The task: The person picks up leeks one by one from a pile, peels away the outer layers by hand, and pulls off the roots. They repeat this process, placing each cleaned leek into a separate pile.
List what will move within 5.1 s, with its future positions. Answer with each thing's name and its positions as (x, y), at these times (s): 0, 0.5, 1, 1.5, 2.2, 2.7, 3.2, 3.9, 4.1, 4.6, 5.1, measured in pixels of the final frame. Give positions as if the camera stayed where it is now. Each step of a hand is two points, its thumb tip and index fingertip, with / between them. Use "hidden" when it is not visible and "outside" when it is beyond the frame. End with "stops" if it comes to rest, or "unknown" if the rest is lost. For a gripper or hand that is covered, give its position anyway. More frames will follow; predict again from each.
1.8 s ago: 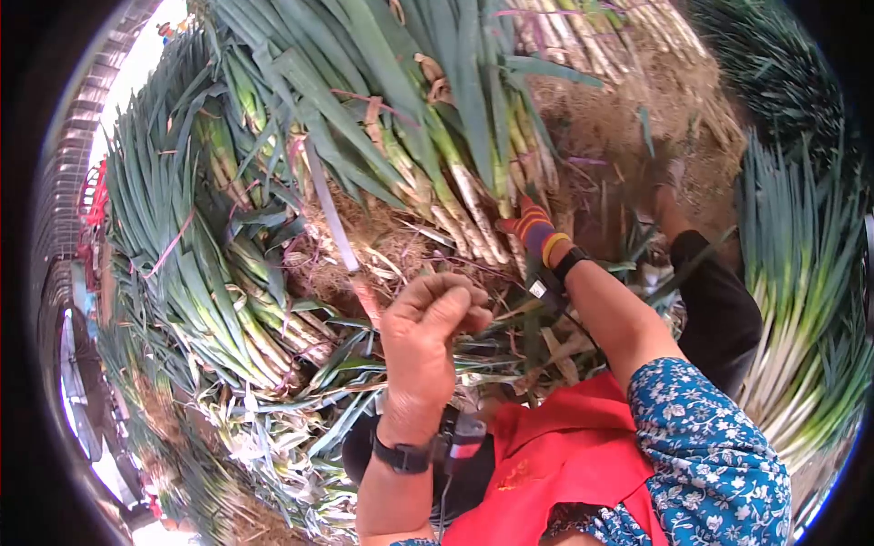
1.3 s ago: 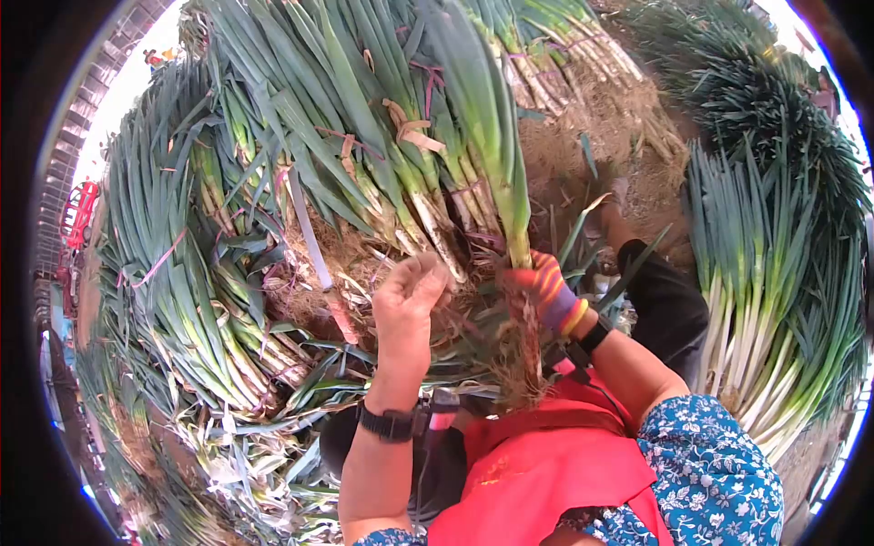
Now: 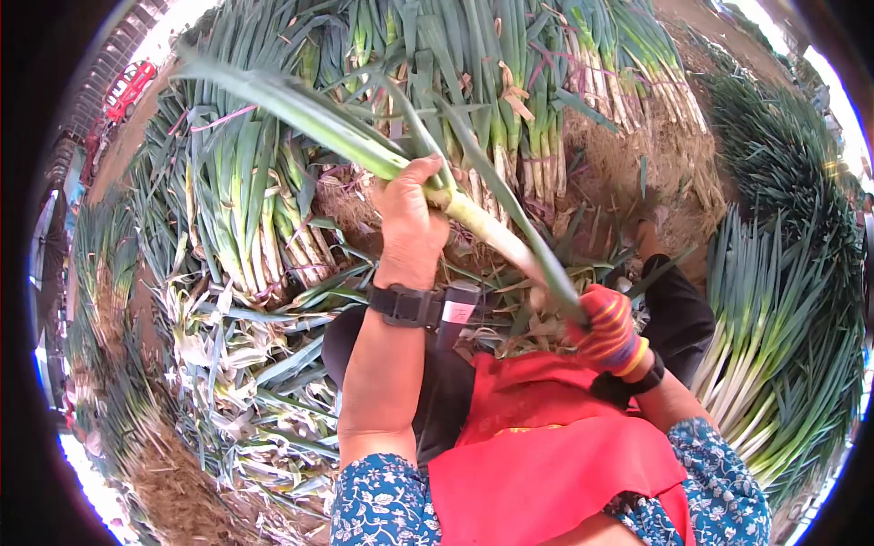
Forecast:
long green leek: (417, 184) (479, 193) (434, 193) (404, 194) (438, 192) (441, 191) (450, 197) (369, 227) (399, 223) (330, 246) (371, 248)
left hand: (433, 160)/(433, 155) (494, 160)/(505, 144) (431, 148)/(437, 152) (391, 158)/(428, 145) (441, 159)/(448, 168) (426, 150)/(438, 162) (417, 146)/(447, 146) (306, 176)/(341, 169) (340, 164)/(380, 160) (255, 196)/(291, 192) (308, 191)/(346, 191)
right hand: (574, 325)/(581, 308) (537, 226)/(512, 184) (518, 274)/(507, 256) (610, 280)/(607, 265) (481, 288)/(484, 279) (556, 339)/(552, 332) (540, 248)/(546, 185) (613, 311)/(614, 292) (578, 284)/(567, 235) (622, 313)/(616, 304) (552, 303)/(549, 291)

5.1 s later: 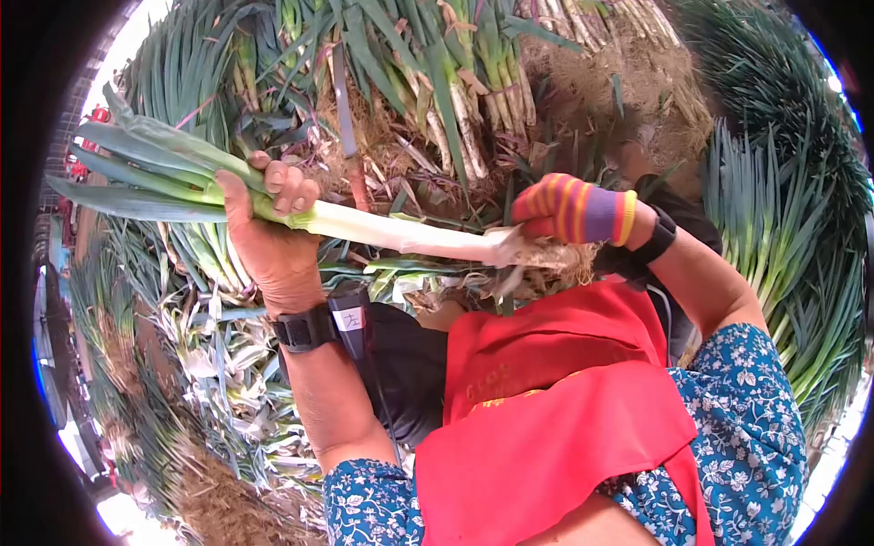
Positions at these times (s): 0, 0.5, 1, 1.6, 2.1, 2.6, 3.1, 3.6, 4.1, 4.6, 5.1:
long green leek: (300, 216) (337, 231) (199, 389) (257, 324) (338, 358) (239, 267) (306, 261) (284, 320) (303, 267) (372, 255) (399, 257)
left hand: (221, 177)/(261, 165) (251, 185)/(280, 182) (88, 390)/(96, 377) (125, 331)/(148, 321) (226, 433)/(255, 372) (128, 336)/(147, 332) (211, 294)/(233, 291) (205, 307)/(222, 308) (189, 280)/(229, 236) (281, 249)/(320, 175) (370, 236)/(392, 196)
right hand: (527, 237)/(521, 223) (618, 212)/(621, 210) (634, 209)/(634, 212) (543, 231)/(529, 200) (545, 218)/(537, 210) (589, 238)/(575, 206) (581, 198)/(559, 177) (630, 212)/(631, 207) (557, 267)/(545, 249) (458, 288)/(463, 221) (477, 228)/(487, 211)

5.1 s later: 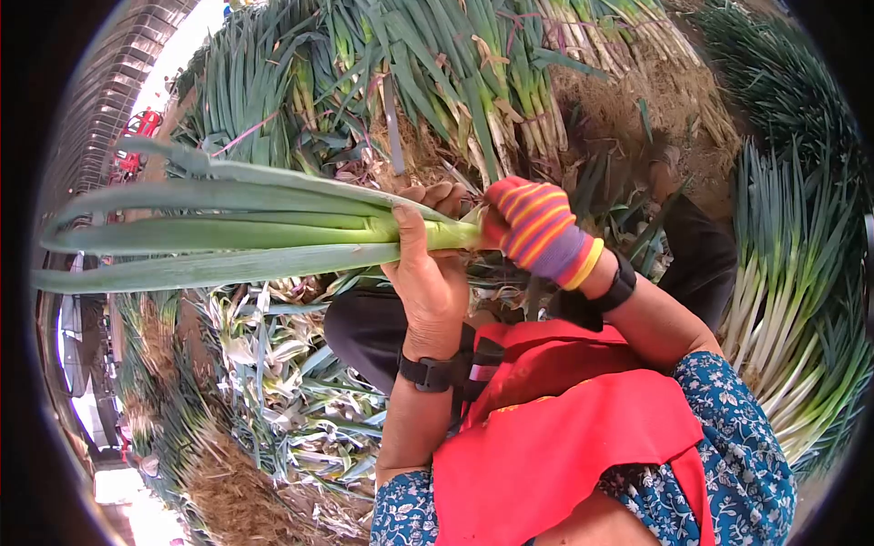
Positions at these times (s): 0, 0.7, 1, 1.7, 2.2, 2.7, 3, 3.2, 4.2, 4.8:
long green leek: (423, 235) (363, 247) (389, 231) (381, 243) (301, 278) (348, 250) (344, 253) (351, 255) (354, 272) (346, 255)
left hand: (399, 206)/(419, 188) (279, 227)/(335, 203) (384, 203)/(405, 195) (356, 212)/(354, 214) (230, 262)/(246, 261) (293, 224)/(308, 226) (357, 216)/(367, 219) (364, 217)/(373, 219) (379, 232)/(391, 238) (319, 227)/(333, 231)
right hand: (490, 221)/(498, 208) (559, 200)/(552, 164) (473, 260)/(451, 218) (569, 296)/(564, 288) (623, 231)/(622, 218) (524, 261)/(524, 223) (510, 301)/(517, 266) (497, 282)/(501, 242) (514, 248)/(518, 245) (568, 252)/(558, 216)

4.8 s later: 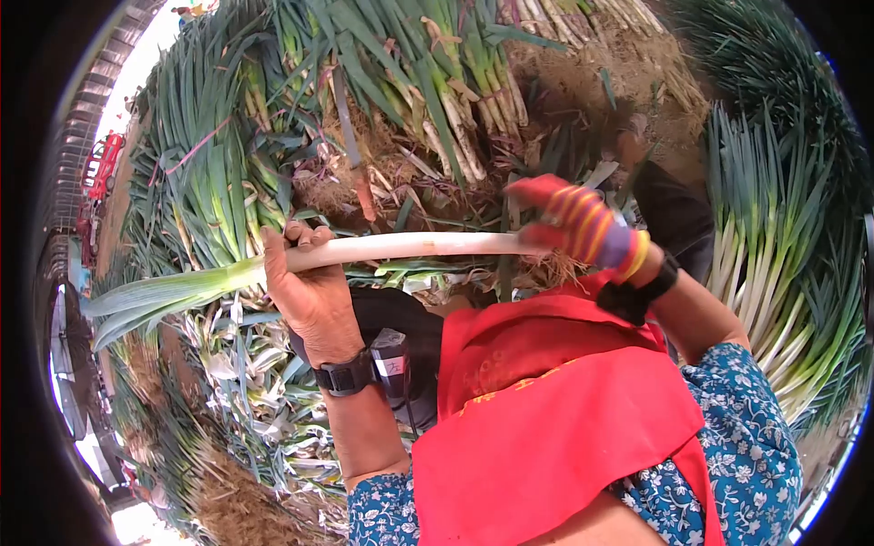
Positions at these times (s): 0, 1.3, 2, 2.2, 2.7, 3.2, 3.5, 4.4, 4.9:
long green leek: (294, 259) (321, 207) (803, 128) (793, 212) (627, 43) hidden hidden hidden hidden
leek with fanned leaves: hidden hidden hidden hidden (421, 26) (425, 17) outside outside (270, 5)
left hand: (263, 233)/(278, 236) (307, 173)/(328, 180) (615, 130)/(609, 130) (467, 65)/(468, 70) (394, 99)/(399, 100) (439, 101)/(443, 106) (451, 100)/(452, 104) (386, 83)/(366, 78) (442, 160)/(430, 145)
right hand: (530, 229)/(516, 192) (590, 185)/(591, 165) (770, 208)/(772, 195) (776, 266)/(795, 260) (462, 150)/(477, 136) (451, 149)/(468, 145) (438, 160)/(452, 157) (508, 181)/(513, 159) (503, 134)/(505, 106)

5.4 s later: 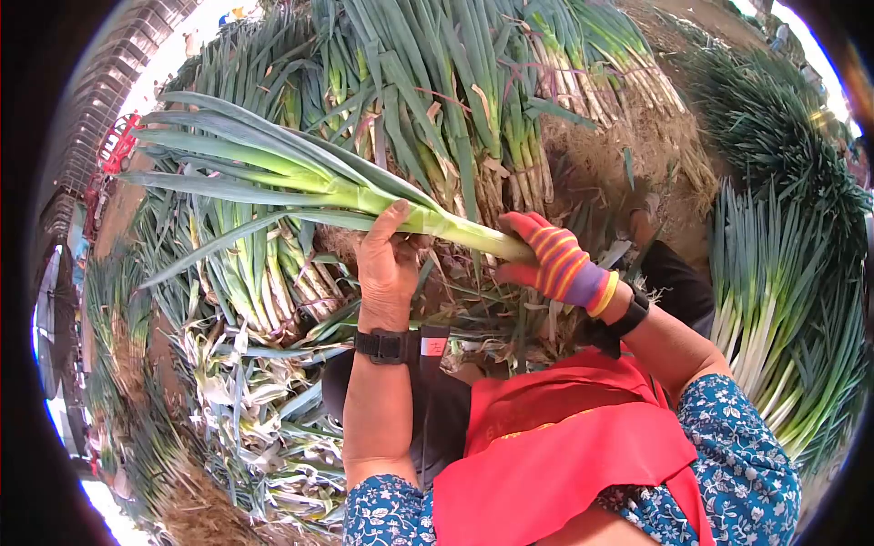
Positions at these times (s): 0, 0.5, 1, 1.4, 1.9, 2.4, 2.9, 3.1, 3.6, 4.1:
leek with fanned leaves: (382, 207) (375, 213) (369, 219) (377, 230) (384, 229) (377, 225) (340, 257) (260, 242) (143, 310) (175, 312)
left hand: (403, 206)/(401, 196) (424, 216)/(411, 200) (405, 220)/(396, 202) (367, 212)/(383, 198) (387, 219)/(399, 199) (408, 213)/(403, 203) (340, 229)/(343, 229) (349, 225)/(355, 226) (350, 234)/(355, 238) (346, 239)/(357, 235)
right hand: (502, 271)/(506, 221) (459, 232)/(458, 201) (478, 236)/(473, 204) (511, 276)/(521, 268) (538, 258)/(529, 231) (428, 261)/(422, 234) (621, 304)/(618, 282) (539, 277)/(540, 252) (478, 302)/(478, 295) (501, 322)/(500, 322)

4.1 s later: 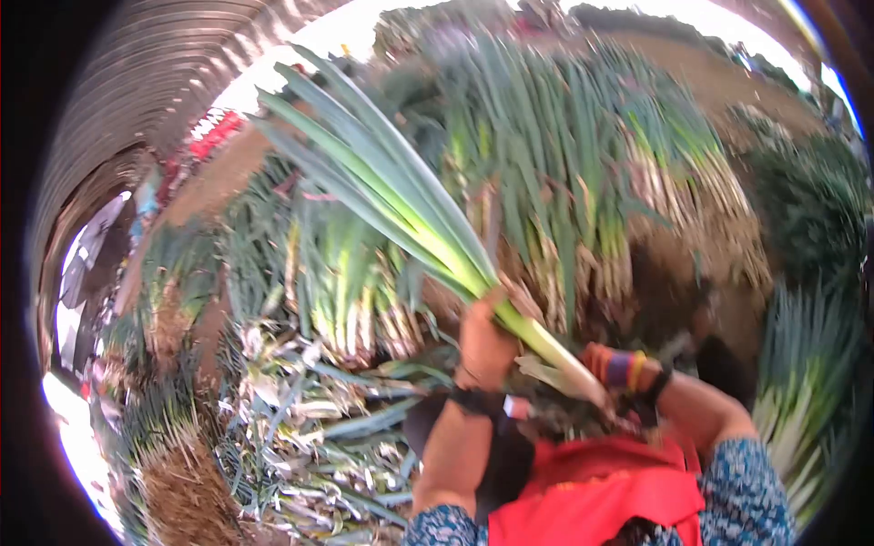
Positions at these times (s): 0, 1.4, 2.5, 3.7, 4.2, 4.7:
leek with fanned leaves: (478, 287) (465, 304) (467, 296) (511, 313) (489, 296) (516, 289)
left hand: (499, 287)/(506, 286) (481, 282)/(478, 291) (497, 279)/(497, 295) (524, 301)/(522, 309) (517, 296)/(512, 300) (542, 274)/(544, 284)
right hand: (583, 384)/(581, 385) (667, 354)/(673, 357) (621, 356)/(625, 355) (626, 385)/(612, 384) (654, 448)/(659, 434) (628, 399)/(628, 365)

